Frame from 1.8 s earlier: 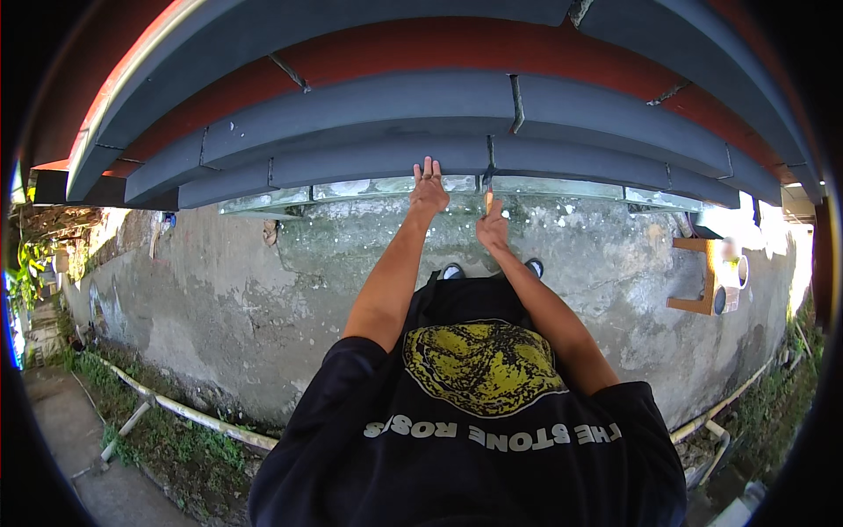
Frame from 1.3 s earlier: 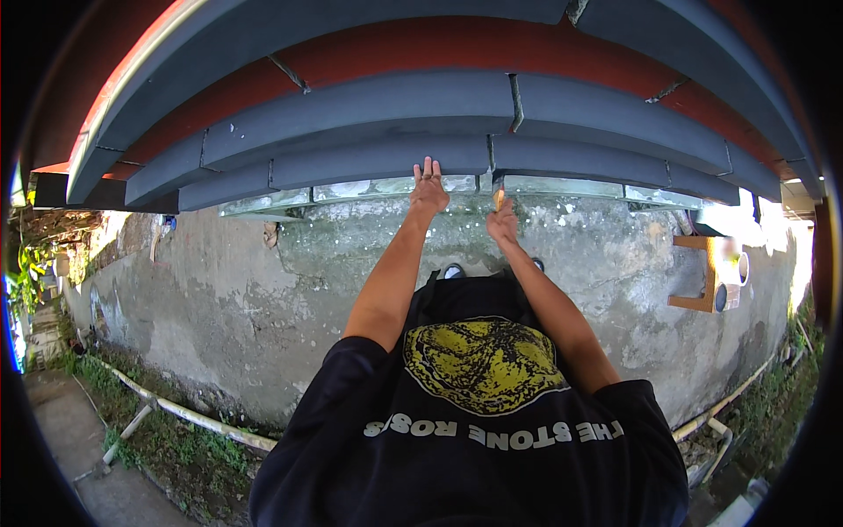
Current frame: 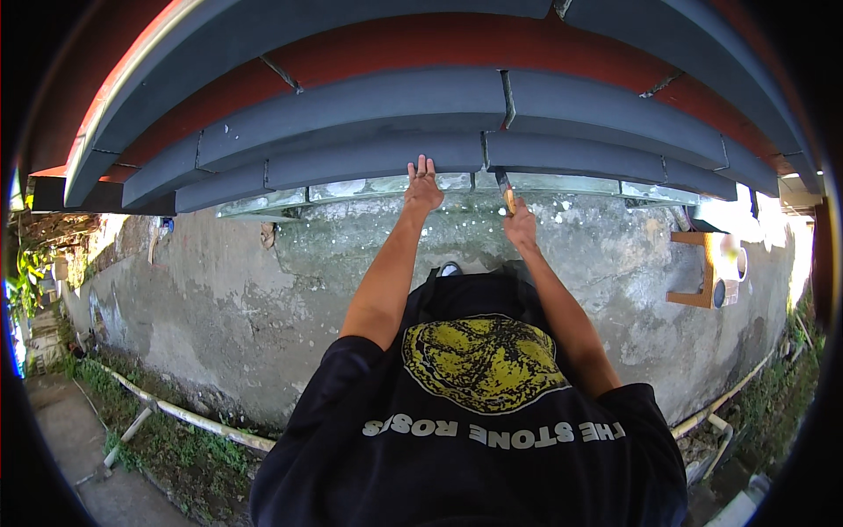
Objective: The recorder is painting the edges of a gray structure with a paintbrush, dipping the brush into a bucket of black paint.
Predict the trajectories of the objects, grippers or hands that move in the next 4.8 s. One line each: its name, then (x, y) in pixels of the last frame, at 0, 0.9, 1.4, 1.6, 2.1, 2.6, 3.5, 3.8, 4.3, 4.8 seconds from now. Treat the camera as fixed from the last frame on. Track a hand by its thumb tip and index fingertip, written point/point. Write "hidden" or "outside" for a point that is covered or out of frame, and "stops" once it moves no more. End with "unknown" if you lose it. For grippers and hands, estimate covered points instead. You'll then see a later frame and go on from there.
paintbrush with orange handle: (508, 195) (557, 200) (563, 200) (563, 196) (559, 197) (571, 200) (561, 203) (569, 198) stops
right hand: (510, 214)/(514, 203) (560, 218)/(562, 208) (567, 220)/(568, 210) (568, 214)/(568, 205) (565, 214)/(564, 206) (570, 216)/(573, 206) (563, 225)/(564, 211) (569, 218)/(571, 202) stops

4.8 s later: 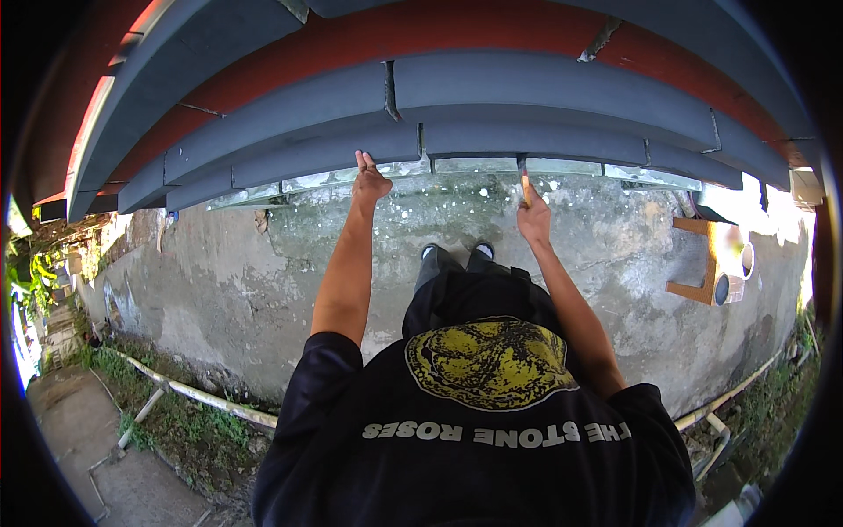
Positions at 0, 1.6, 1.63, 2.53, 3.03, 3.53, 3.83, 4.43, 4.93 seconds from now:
paintbrush with orange handle: (526, 183) (475, 185) (477, 187) (470, 187) (447, 194) (442, 188) (436, 181) (442, 187) (422, 184)
right hand: (527, 207)/(530, 184) (477, 208)/(479, 185) (480, 210)/(482, 189) (474, 207)/(475, 186) (446, 205)/(446, 201) (440, 195)/(439, 195) (433, 191)/(432, 188) (440, 194)/(439, 196) (416, 197)/(412, 196)

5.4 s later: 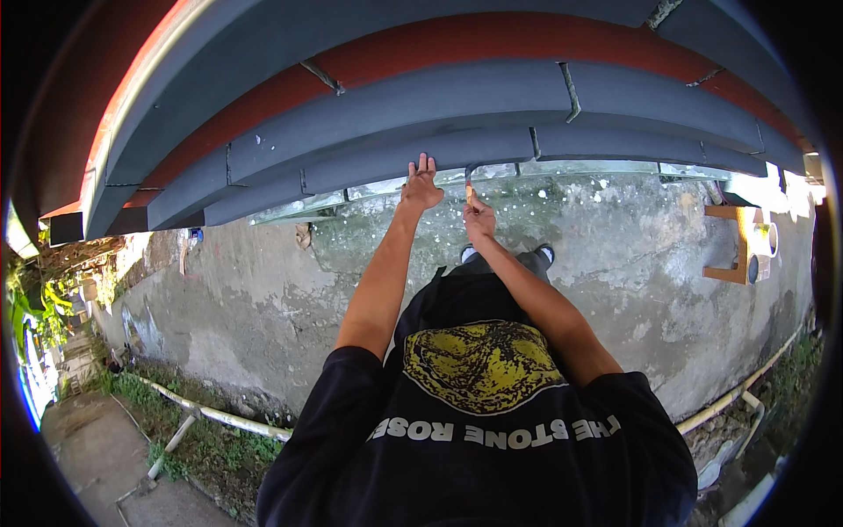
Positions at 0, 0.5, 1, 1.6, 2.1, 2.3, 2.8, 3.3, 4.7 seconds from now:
paintbrush with orange handle: (470, 191) (528, 183) (522, 182) (544, 180) (541, 180) (548, 185) (549, 182) (536, 187) (513, 189)
right hand: (469, 204)/(471, 193) (531, 196)/(529, 183) (528, 199)/(525, 187) (545, 194)/(546, 185) (548, 196)/(546, 181) (550, 204)/(550, 189) (555, 199)/(553, 186) (534, 201)/(531, 203) (523, 204)/(516, 198)

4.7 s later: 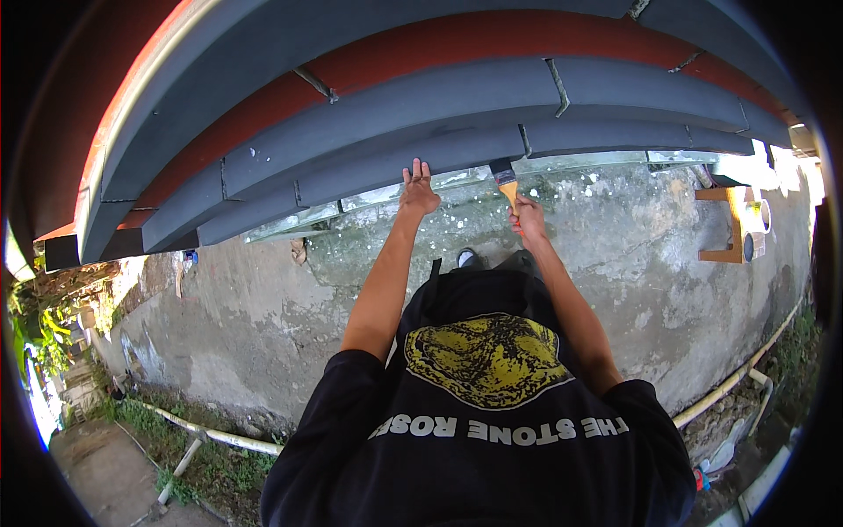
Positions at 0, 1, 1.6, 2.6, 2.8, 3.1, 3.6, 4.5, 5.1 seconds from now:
paintbrush with orange handle: (508, 188) (515, 191) (535, 183) (527, 181) (527, 181) (532, 183) (530, 186) (508, 188) (505, 179)
right hand: (519, 203)/(512, 197) (523, 206)/(517, 198) (533, 201)/(529, 191) (532, 193)/(524, 191) (533, 193)/(525, 188) (538, 192)/(531, 192) (537, 196)/(529, 194) (516, 196)/(509, 194) (512, 192)/(506, 187)

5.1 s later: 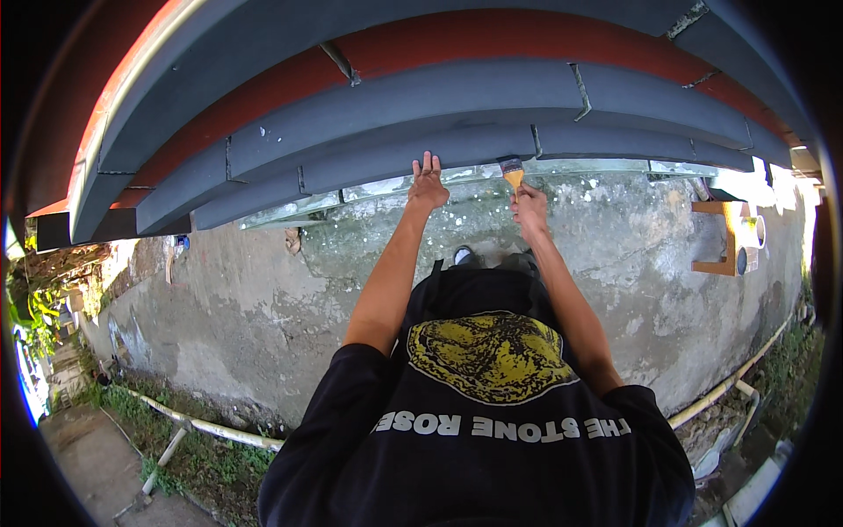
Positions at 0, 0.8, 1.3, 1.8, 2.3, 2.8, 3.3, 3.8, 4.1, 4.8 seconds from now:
paintbrush with orange handle: (514, 178) (493, 187) (532, 184) (535, 183) (524, 189) (483, 193) (482, 180) (493, 174) (456, 185) (519, 193)
right hand: (520, 191)/(514, 186) (505, 203)/(501, 190) (525, 198)/(529, 188) (525, 200)/(530, 189) (514, 203)/(509, 203) (497, 203)/(491, 203) (482, 188)/(477, 189) (495, 188)/(489, 187) (463, 197)/(458, 198) (499, 204)/(503, 194)

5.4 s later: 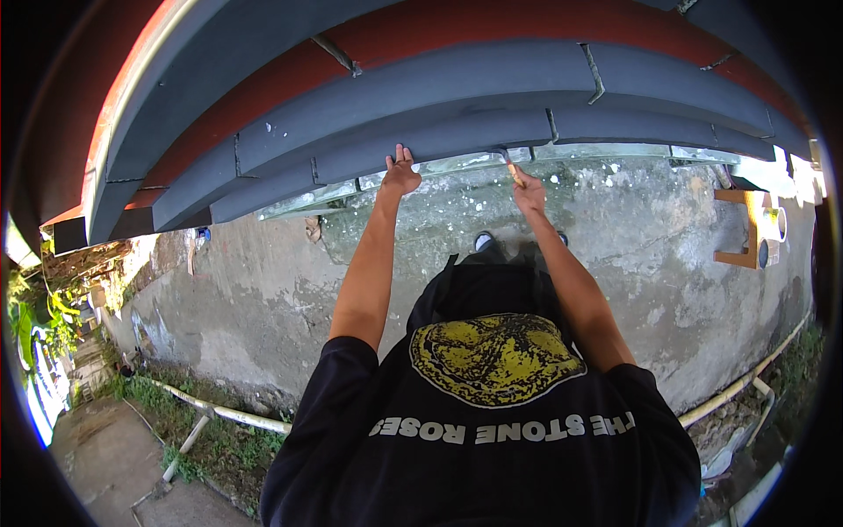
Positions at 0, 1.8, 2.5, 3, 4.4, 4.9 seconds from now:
paintbrush with orange handle: (512, 170) (484, 173) (534, 175) (476, 180) (448, 169) (499, 162)
left hand: (414, 174)/(406, 150) (414, 175)/(403, 155) (415, 167)/(407, 149) (397, 162)/(397, 149) (397, 172)/(392, 153) (400, 176)/(394, 155)
right hand: (514, 185)/(515, 165) (485, 188)/(481, 183) (524, 188)/(526, 185) (476, 185)/(473, 180) (452, 178)/(448, 176) (500, 169)/(497, 165)

